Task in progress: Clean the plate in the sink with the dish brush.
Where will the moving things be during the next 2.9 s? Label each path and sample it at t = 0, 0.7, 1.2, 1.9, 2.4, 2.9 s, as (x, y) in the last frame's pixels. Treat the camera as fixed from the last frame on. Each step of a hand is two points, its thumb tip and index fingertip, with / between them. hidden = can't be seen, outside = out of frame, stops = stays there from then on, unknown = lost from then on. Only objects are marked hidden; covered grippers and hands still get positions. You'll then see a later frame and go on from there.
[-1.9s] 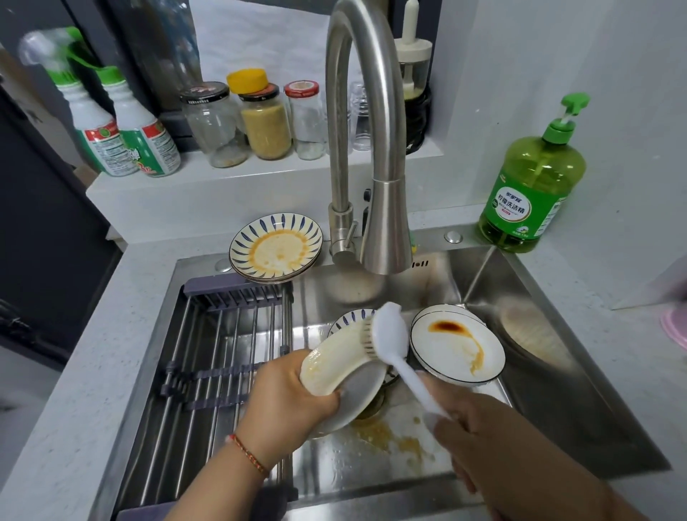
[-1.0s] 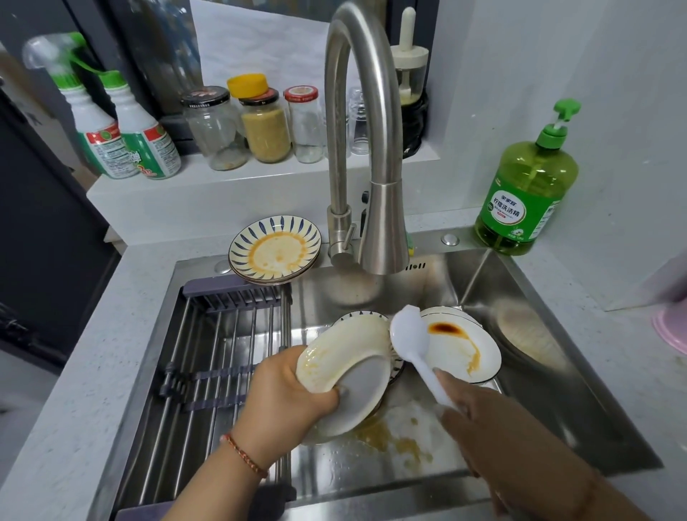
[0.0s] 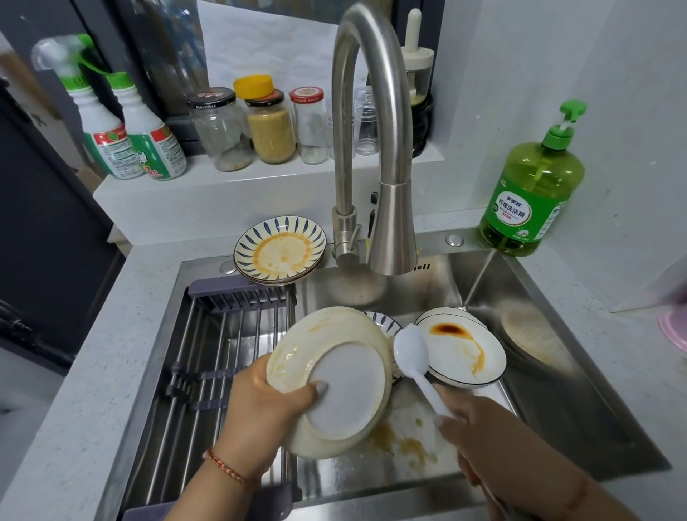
white dish brush: (439, 406) (431, 377) (430, 375) hidden hidden hidden
blue-striped plate: (332, 381) (333, 373) (326, 363) hidden hidden hidden
left hand: (326, 395)/(309, 360) (325, 382)/(310, 347) (303, 361)/(301, 340) unknown
right hand: (431, 411)/(417, 408) (424, 386)/(400, 374) (425, 382)/(407, 351) unknown

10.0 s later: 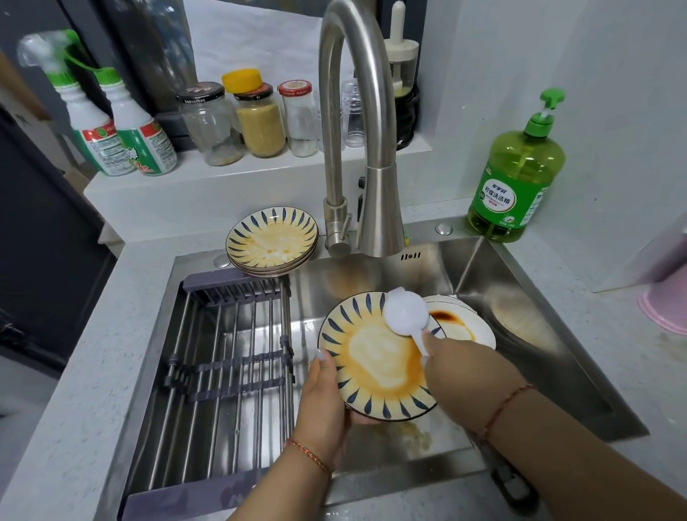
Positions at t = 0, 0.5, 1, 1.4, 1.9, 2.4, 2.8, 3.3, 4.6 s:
white dish brush: (424, 351) (414, 343) (392, 406) (448, 365) (397, 365) (402, 404) (425, 412) (434, 381) (466, 329)
blue-striped plate: (381, 356) (378, 354) (387, 356) (378, 357) (395, 368) (384, 351) (373, 351) (363, 361) (383, 344)
left hand: (323, 342)/(349, 338) (320, 342)/(347, 335) (322, 343)/(354, 342) (317, 345)/(344, 336) (330, 350)/(361, 347) (320, 336)/(345, 335) (313, 339)/(341, 332) (310, 345)/(333, 339) (314, 320)/(347, 323)
right hand: (423, 348)/(416, 313) (425, 351)/(410, 325) (398, 389)/(389, 376) (453, 366)/(438, 348) (396, 360)/(380, 337) (403, 401)/(384, 364) (423, 383)/(401, 356) (436, 387)/(422, 351) (432, 338)/(447, 336)

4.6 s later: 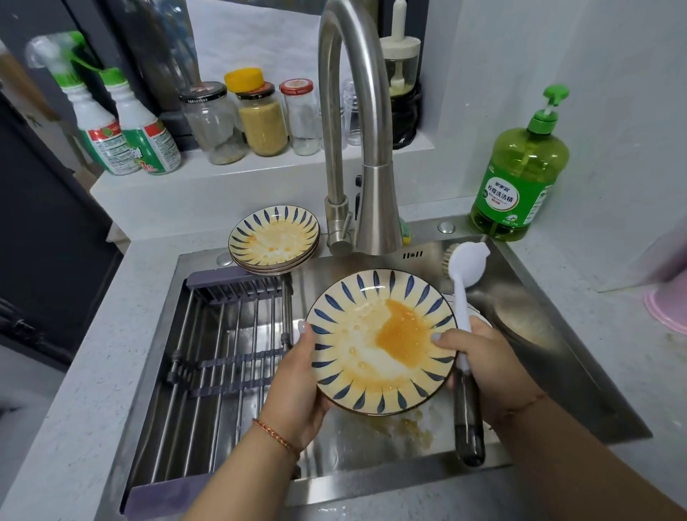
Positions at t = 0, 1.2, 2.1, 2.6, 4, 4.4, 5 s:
white dish brush: (464, 328) (399, 391) (394, 393) (453, 348) (386, 377) (409, 349) (406, 355)
blue-striped plate: (381, 342) (375, 339) (377, 346) (364, 346) (366, 344) (361, 349) (365, 350)
left hand: (312, 317)/(346, 320) (364, 368)/(358, 345) (368, 377)/(358, 359) (364, 363)/(344, 332) (357, 354)/(347, 343) (363, 350)/(347, 340) (364, 358)/(352, 345)
right hand: (430, 336)/(445, 334) (405, 397)/(374, 350) (396, 402)/(365, 355) (410, 363)/(434, 353) (387, 386)/(357, 336) (417, 352)/(384, 313) (416, 357)/(381, 316)

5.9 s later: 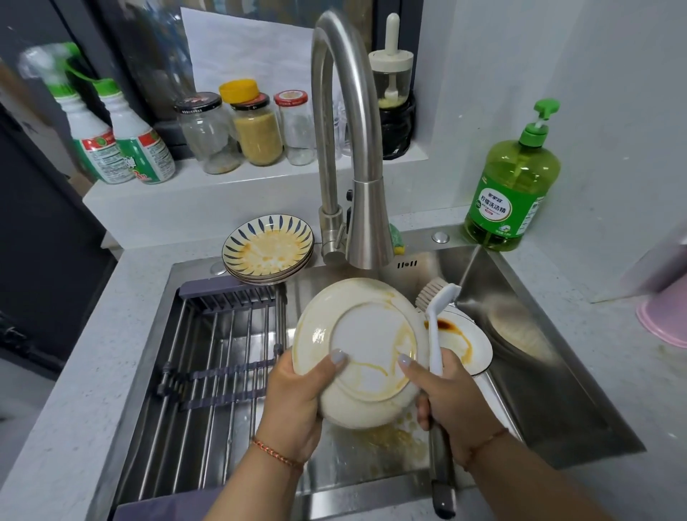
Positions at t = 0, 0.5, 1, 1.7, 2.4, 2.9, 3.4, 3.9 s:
white dish brush: (436, 365) (436, 352) (435, 383) (431, 379) (407, 380) (429, 391) (430, 390) (411, 400)
blue-striped plate: (360, 352) (366, 388) (337, 355) (340, 360) (341, 369) (317, 357) (315, 361) (308, 351)
left hand: (351, 360)/(339, 336) (357, 385)/(349, 351) (334, 364)/(317, 338) (338, 367)/(324, 343) (341, 382)/(331, 365) (313, 373)/(294, 338) (299, 357)/(291, 336) (293, 348)/(286, 327)
right hand: (397, 355)/(410, 360) (400, 369)/(406, 336) (436, 391)/(406, 372) (431, 393)/(406, 380) (404, 380)/(371, 340) (424, 400)/(393, 376) (428, 396)/(396, 363) (405, 402)/(386, 348)

